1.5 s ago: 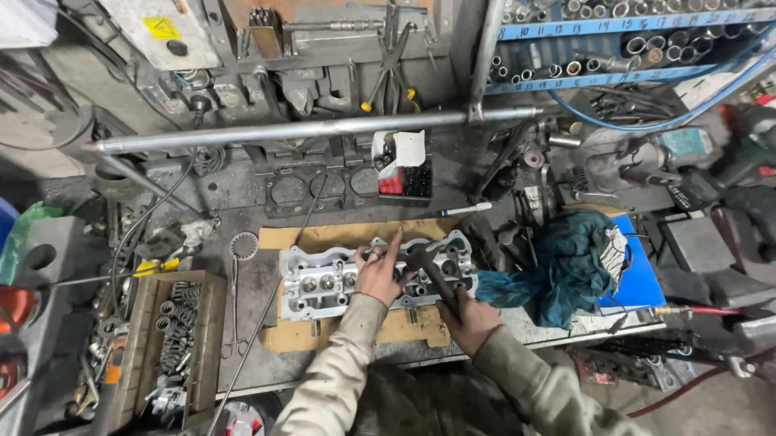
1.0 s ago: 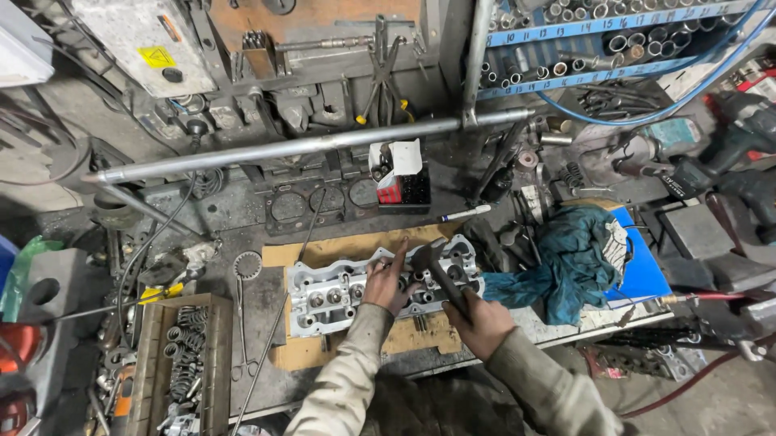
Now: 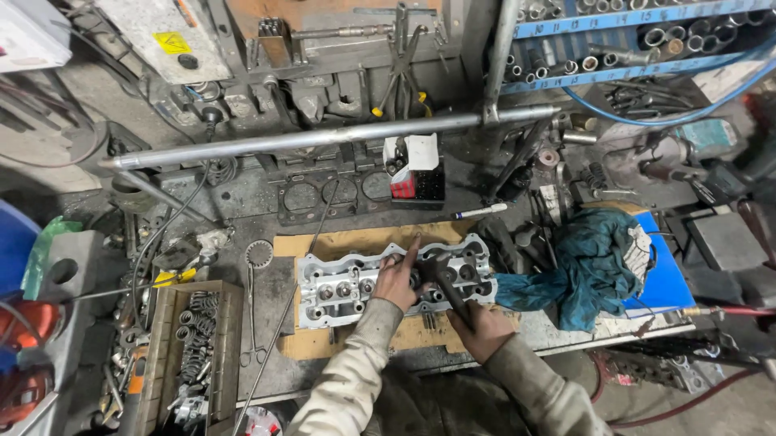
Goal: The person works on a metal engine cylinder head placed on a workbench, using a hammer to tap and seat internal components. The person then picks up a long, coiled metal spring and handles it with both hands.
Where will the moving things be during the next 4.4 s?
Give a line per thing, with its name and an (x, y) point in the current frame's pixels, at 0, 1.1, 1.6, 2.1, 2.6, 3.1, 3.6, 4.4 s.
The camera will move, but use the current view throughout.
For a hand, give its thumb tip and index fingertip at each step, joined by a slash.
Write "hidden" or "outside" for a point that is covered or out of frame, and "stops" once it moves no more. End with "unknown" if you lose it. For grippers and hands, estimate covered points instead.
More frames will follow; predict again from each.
hammer: (445, 285) (445, 274) (468, 262) (480, 263) (474, 249) (430, 269) (430, 270) (440, 252)
small steel socket: hidden hidden (431, 273) (430, 269) (405, 271) hidden hidden (408, 276)
left hand: (426, 282)/(414, 231) (428, 283)/(424, 235) (430, 282)/(418, 231) (429, 287)/(422, 238) (409, 282)/(392, 245) (410, 276)/(380, 249) (415, 279)/(386, 252) (416, 282)/(386, 251)
right hand: (451, 315)/(467, 318) (451, 308)/(468, 304) (465, 295)/(477, 294) (481, 297)/(492, 302) (481, 280)/(487, 282) (449, 288)/(462, 282) (448, 287)/(462, 284) (457, 281)/(468, 278)

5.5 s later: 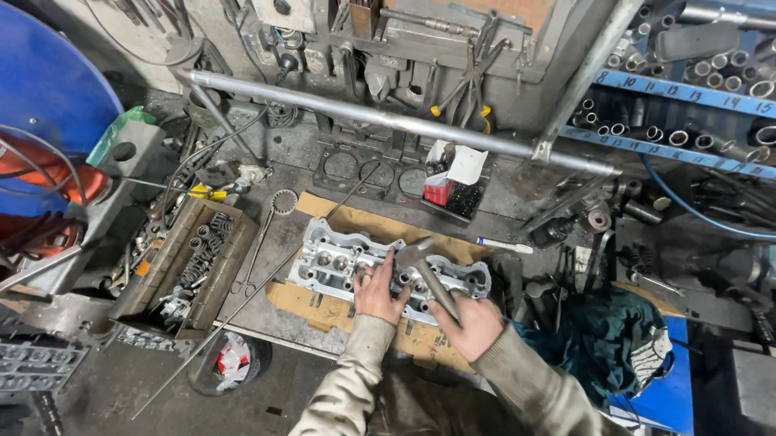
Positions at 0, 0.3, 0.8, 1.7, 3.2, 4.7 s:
hammer: (428, 275) (424, 293) (435, 276) (456, 292) (408, 289) (397, 293)
small steel socket: (403, 279) (403, 278) (402, 277) (373, 262) (374, 277) (370, 281)
left hand: (409, 287)/(391, 244) (409, 288)/(393, 246) (409, 285)/(390, 244) (376, 271)/(357, 232) (374, 287)/(365, 242) (372, 288)/(361, 244)
right hand: (433, 306)/(451, 314) (431, 321)/(446, 323) (431, 305)/(449, 308) (442, 323)/(458, 335) (395, 334)/(408, 327) (401, 344)/(423, 323)

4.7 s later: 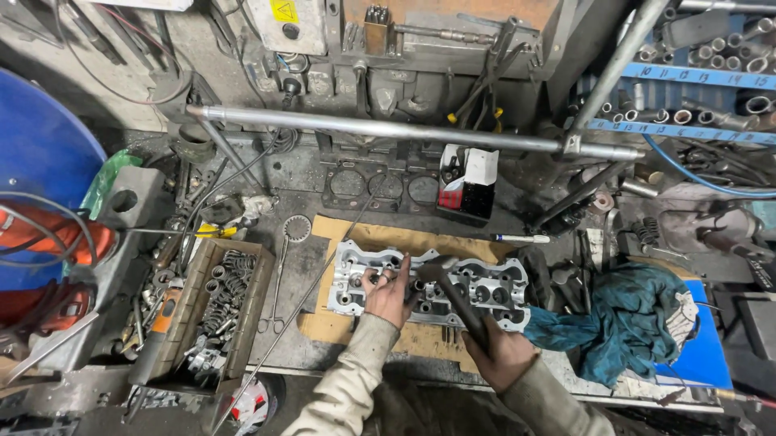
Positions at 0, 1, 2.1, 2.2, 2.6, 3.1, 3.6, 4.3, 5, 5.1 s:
hammer: (451, 292) (443, 290) (447, 274) (439, 270) (423, 281) (417, 290) (419, 284) (417, 292) (418, 290) (415, 283)
small steel socket: (417, 286) hidden (400, 277) (398, 273) (385, 277) (388, 277) (391, 277) hidden hidden hidden
left hand: (418, 293)/(404, 252) (420, 294)/(404, 248) (402, 284)/(376, 247) (401, 283)/(379, 248) (398, 285)/(373, 251) stops
right hand: (467, 340)/(481, 317) (458, 337)/(470, 315) (462, 320)/(478, 295) (454, 315)/(466, 303) (443, 322)/(453, 306) (438, 327)/(448, 314) (439, 319)/(446, 314) (433, 330)/(441, 323) (432, 328)/(442, 310) (432, 323)/(441, 314)

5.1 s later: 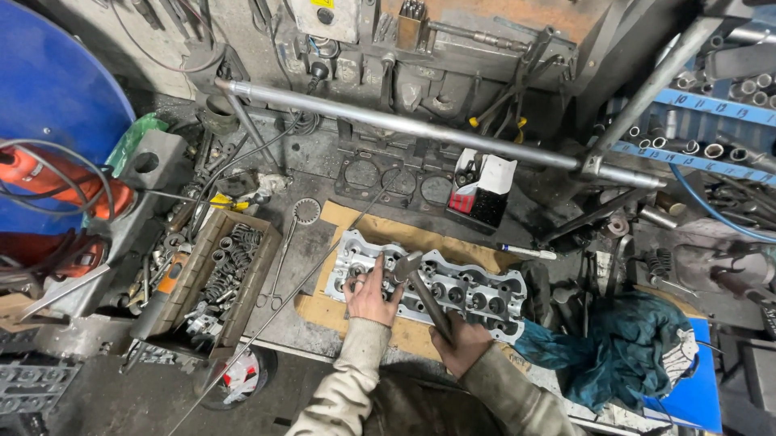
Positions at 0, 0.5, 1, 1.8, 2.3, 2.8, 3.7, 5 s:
hammer: (421, 289) (414, 300) (436, 276) (398, 289) (400, 292) (429, 291) (401, 292) (417, 273)
left hand: (401, 290)/(379, 254) (400, 293)/(378, 252) (373, 277)/(352, 244) (379, 289)/(367, 254) (381, 289)/(361, 249) (381, 287)/(363, 247) (382, 289)/(362, 247) (372, 287)/(346, 249)
right hand: (433, 332)/(443, 324) (428, 337)/(438, 328) (441, 326)/(451, 325) (411, 332)/(426, 327) (414, 332)/(428, 322) (425, 328)/(437, 313) (415, 334)/(431, 322) (424, 320)/(437, 316)

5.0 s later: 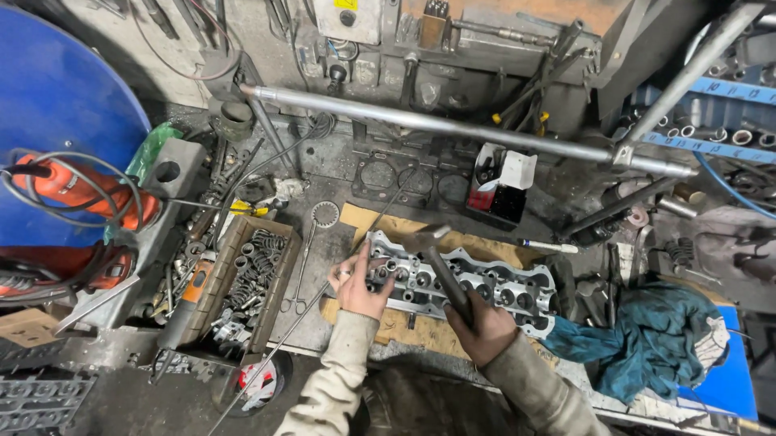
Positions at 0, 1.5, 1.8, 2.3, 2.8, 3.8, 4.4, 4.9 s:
hammer: (440, 265) (420, 273) (406, 278) (405, 287) (404, 284) (406, 281) (414, 281) (606, 315)
small steel socket: (390, 266) (381, 271) (378, 272) (376, 278) (375, 281) (376, 279) (379, 274) (416, 302)
left hand: (394, 280)/(369, 242) (386, 279)/(360, 249) (386, 280)/(363, 248) (386, 279)/(363, 250) (389, 280)/(362, 248) (388, 280)/(365, 247) (387, 282)/(366, 249) (428, 301)/(427, 283)
right hand: (449, 311)/(461, 307) (422, 312)/(436, 305) (420, 318)/(434, 316) (418, 327)/(434, 311) (418, 328)/(433, 315) (421, 323)/(437, 313) (430, 326)/(444, 320) (590, 364)/(614, 369)

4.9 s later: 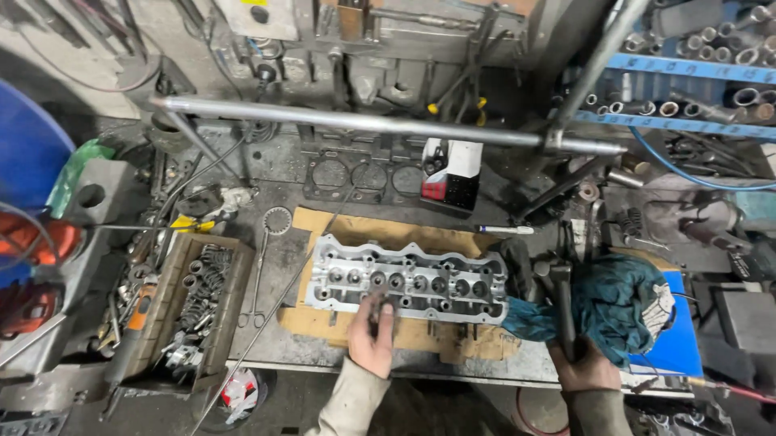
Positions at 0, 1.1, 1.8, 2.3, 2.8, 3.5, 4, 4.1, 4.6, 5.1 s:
small steel socket: (376, 309) (347, 345) (296, 327) (322, 331) (268, 336) (269, 354) hidden hidden hidden hidden
aluminium cylinder head: (409, 281) (432, 274) (420, 288) (424, 296) (414, 294) (414, 293) (418, 292) (416, 295) (433, 305) (418, 326)
left hand: (387, 307)/(386, 288) (357, 347)/(343, 348) (310, 311)/(302, 312) (343, 320)/(315, 317) (283, 335)/(275, 339) (280, 349)/(261, 361) (290, 296)/(282, 298) (324, 256)/(306, 258) (336, 246)/(323, 250) (312, 305)/(313, 291)
right hand: (551, 346)/(574, 347) (514, 299)/(517, 286) (513, 284)/(510, 285) (518, 268)/(522, 280) (512, 267)/(517, 274) (513, 266)/(523, 270) (517, 264)/(523, 272) (516, 265)/(522, 271) (533, 284)/(531, 287) (454, 262)/(442, 256)

